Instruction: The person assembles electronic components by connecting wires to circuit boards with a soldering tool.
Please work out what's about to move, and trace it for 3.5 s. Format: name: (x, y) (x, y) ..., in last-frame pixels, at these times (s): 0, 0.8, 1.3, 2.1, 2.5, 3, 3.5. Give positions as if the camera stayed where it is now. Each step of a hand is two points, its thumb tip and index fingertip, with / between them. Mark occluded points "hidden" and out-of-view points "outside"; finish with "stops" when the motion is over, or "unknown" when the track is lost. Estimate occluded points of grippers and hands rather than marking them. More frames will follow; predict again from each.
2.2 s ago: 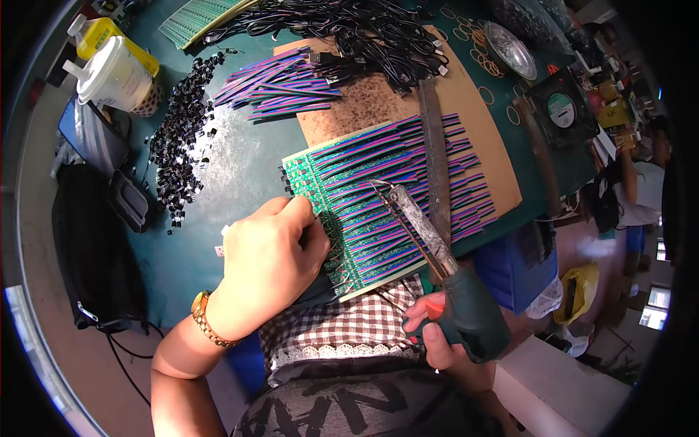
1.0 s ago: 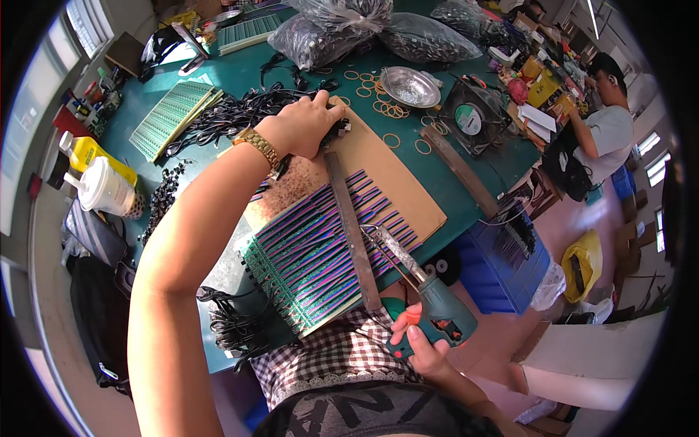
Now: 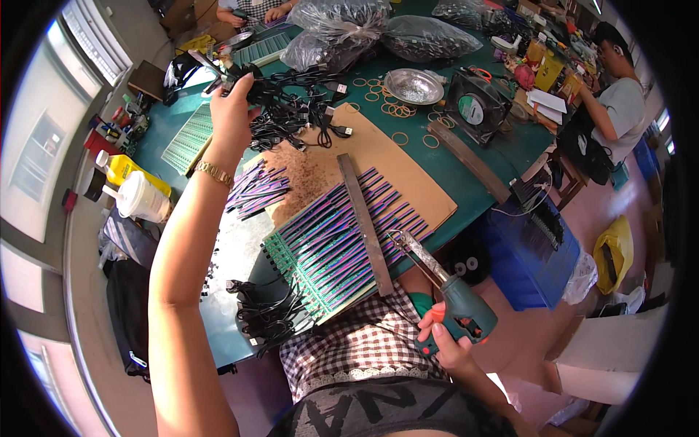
green soldering gun: (455, 293) (451, 290) (473, 268) (433, 294) (418, 304) (405, 306) (408, 303)
tangled bunch of black USB cables: (286, 107) (267, 138) stops
coiled black USB cable: hidden hidden (195, 123) (255, 286) (265, 299) (278, 305) (276, 303)
coiled black USB cable: (325, 129) (352, 149) stops
left hand: (249, 79)/(243, 80) (281, 127)/(284, 124) (154, 71)/(158, 70) (273, 233)/(276, 235) (278, 254)/(279, 255) (291, 255)/(292, 247) (282, 272)/(280, 265)
right hand: (433, 327)/(433, 308) (430, 325)/(427, 309) (449, 304)/(450, 281) (411, 330)/(407, 310) (393, 338)/(389, 329) (382, 341)/(378, 330) (385, 337)/(381, 326)

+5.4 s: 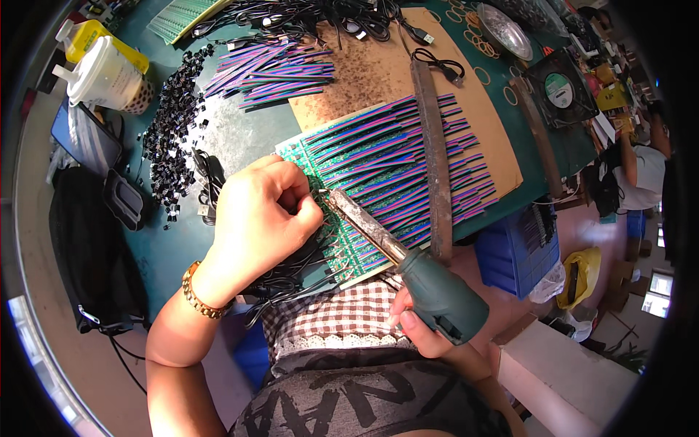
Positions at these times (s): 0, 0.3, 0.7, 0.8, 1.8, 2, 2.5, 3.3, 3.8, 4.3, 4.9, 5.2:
green soldering gun: (422, 273) (448, 270) (436, 270) (436, 269) (410, 270) (425, 271) (443, 271) (443, 272) (437, 277) (431, 275) stops
coiled black USB cable: (209, 178) (209, 178) (209, 178) (209, 178) (209, 178) (209, 178) (209, 178) (202, 156) hidden hidden (193, 199) (188, 201)
left hand: (297, 200)/(294, 200) (302, 201)/(293, 202) (298, 201)/(294, 199) (299, 202)/(294, 200) (296, 195)/(287, 195) (297, 195)/(289, 195) (287, 192)/(285, 184) (219, 223)/(232, 212) (258, 166)/(260, 156) (293, 168)/(290, 165) (298, 190)/(297, 181) (290, 192)/(287, 185)
right hand: (396, 319)/(393, 306) (412, 317)/(408, 286) (400, 317)/(400, 298) (403, 315)/(405, 285) (393, 317)/(390, 293) (400, 316)/(398, 291) (411, 317)/(410, 283) (413, 317)/(407, 287) (408, 316)/(407, 286) (399, 315)/(398, 296) (395, 311)/(397, 285) (397, 314)/(396, 293)

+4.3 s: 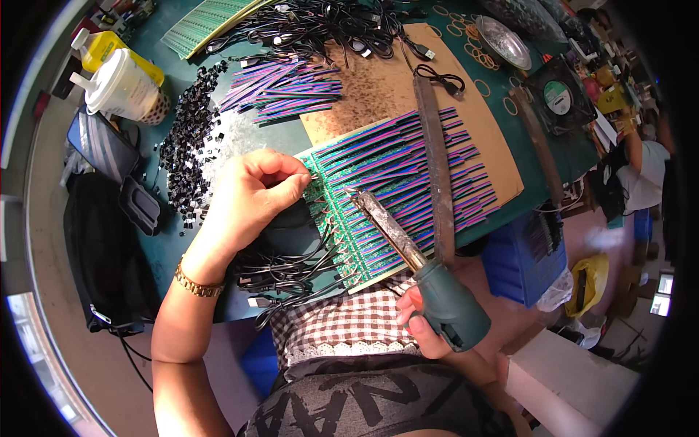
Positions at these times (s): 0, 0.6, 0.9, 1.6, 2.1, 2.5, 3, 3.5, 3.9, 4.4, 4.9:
green soldering gun: (435, 282) (430, 276) (432, 279) (427, 277) (440, 277) (436, 274) (417, 270) (421, 271) (407, 270) (430, 276) (431, 286)
coiled black USB cable: hidden (209, 207) (205, 209) (205, 208) (203, 208) (204, 214) (211, 219) (212, 219) (211, 218) (209, 217) (222, 220)
left hand: (303, 181)/(300, 178) (307, 202)/(307, 193) (300, 203)/(298, 197) (305, 202)/(300, 200) (304, 203)/(300, 198) (307, 202)/(300, 196) (309, 198)/(300, 199) (306, 197)/(297, 199) (306, 198)/(296, 198) (306, 198)/(295, 197) (301, 191)/(291, 187)
right hand: (404, 320)/(403, 302) (401, 317)/(403, 291) (402, 320)/(401, 300) (402, 322)/(399, 303) (411, 320)/(412, 287) (408, 318)/(408, 287) (397, 312)/(396, 285) (395, 319)/(393, 298) (391, 316)/(391, 296) (404, 322)/(402, 302) (409, 326)/(406, 291)

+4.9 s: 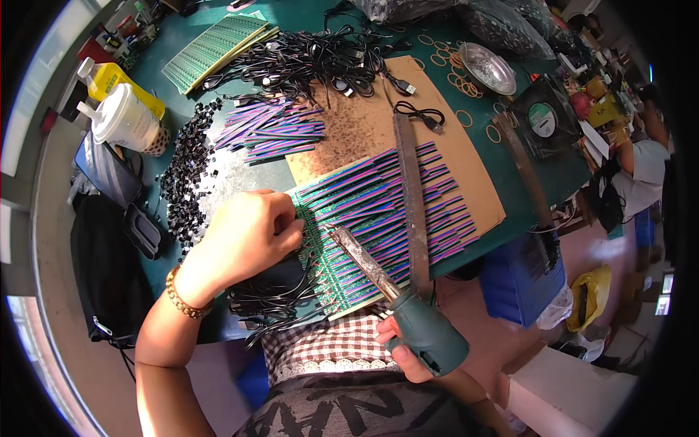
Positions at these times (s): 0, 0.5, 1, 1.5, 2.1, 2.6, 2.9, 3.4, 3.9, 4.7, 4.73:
green soldering gun: (413, 312) (420, 314) (430, 312) (419, 313) (412, 306) (405, 296) (408, 292) (440, 275) (404, 227) (426, 218) (426, 219)
coiled black USB cable: hidden (285, 77) hidden hidden (228, 252) (241, 262) (242, 263) (250, 272) (220, 250) (227, 250) (227, 251)
left hand: (289, 222)/(280, 219) (285, 53)/(289, 47) (223, 105)/(219, 110) (266, 185)/(264, 177) (263, 193)/(267, 196) (274, 215)/(272, 219) (272, 206)/(270, 211) (285, 225)/(290, 213) (321, 284)/(317, 276) (320, 274)/(322, 269) (320, 276)/(322, 270)
right hand: (391, 349)/(389, 316) (402, 340)/(398, 320) (408, 349)/(408, 318) (397, 354)/(392, 322) (384, 343)/(387, 312) (383, 337)/(382, 307) (380, 332)/(380, 310) (384, 328)/(388, 292) (342, 289)/(362, 239) (358, 275)/(375, 229) (358, 277)/(376, 232)

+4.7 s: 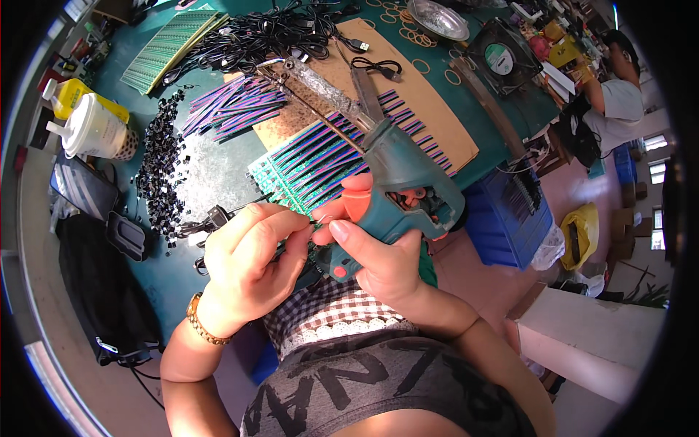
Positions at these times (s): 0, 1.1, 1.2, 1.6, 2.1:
green soldering gun: (393, 155) (379, 157) (378, 159) (407, 149) (402, 239)
coiled black USB cable: (208, 224) (205, 224) (206, 226) (233, 241) (182, 228)
left hand: (302, 233)/(302, 222) (305, 243)/(302, 235) (306, 245)/(301, 238) (249, 212)/(250, 210) (263, 186)/(259, 185)
right hand: (339, 224)/(348, 178) (326, 234)/(339, 187) (326, 235)/(339, 189) (358, 222)/(371, 178) (379, 291)/(375, 266)

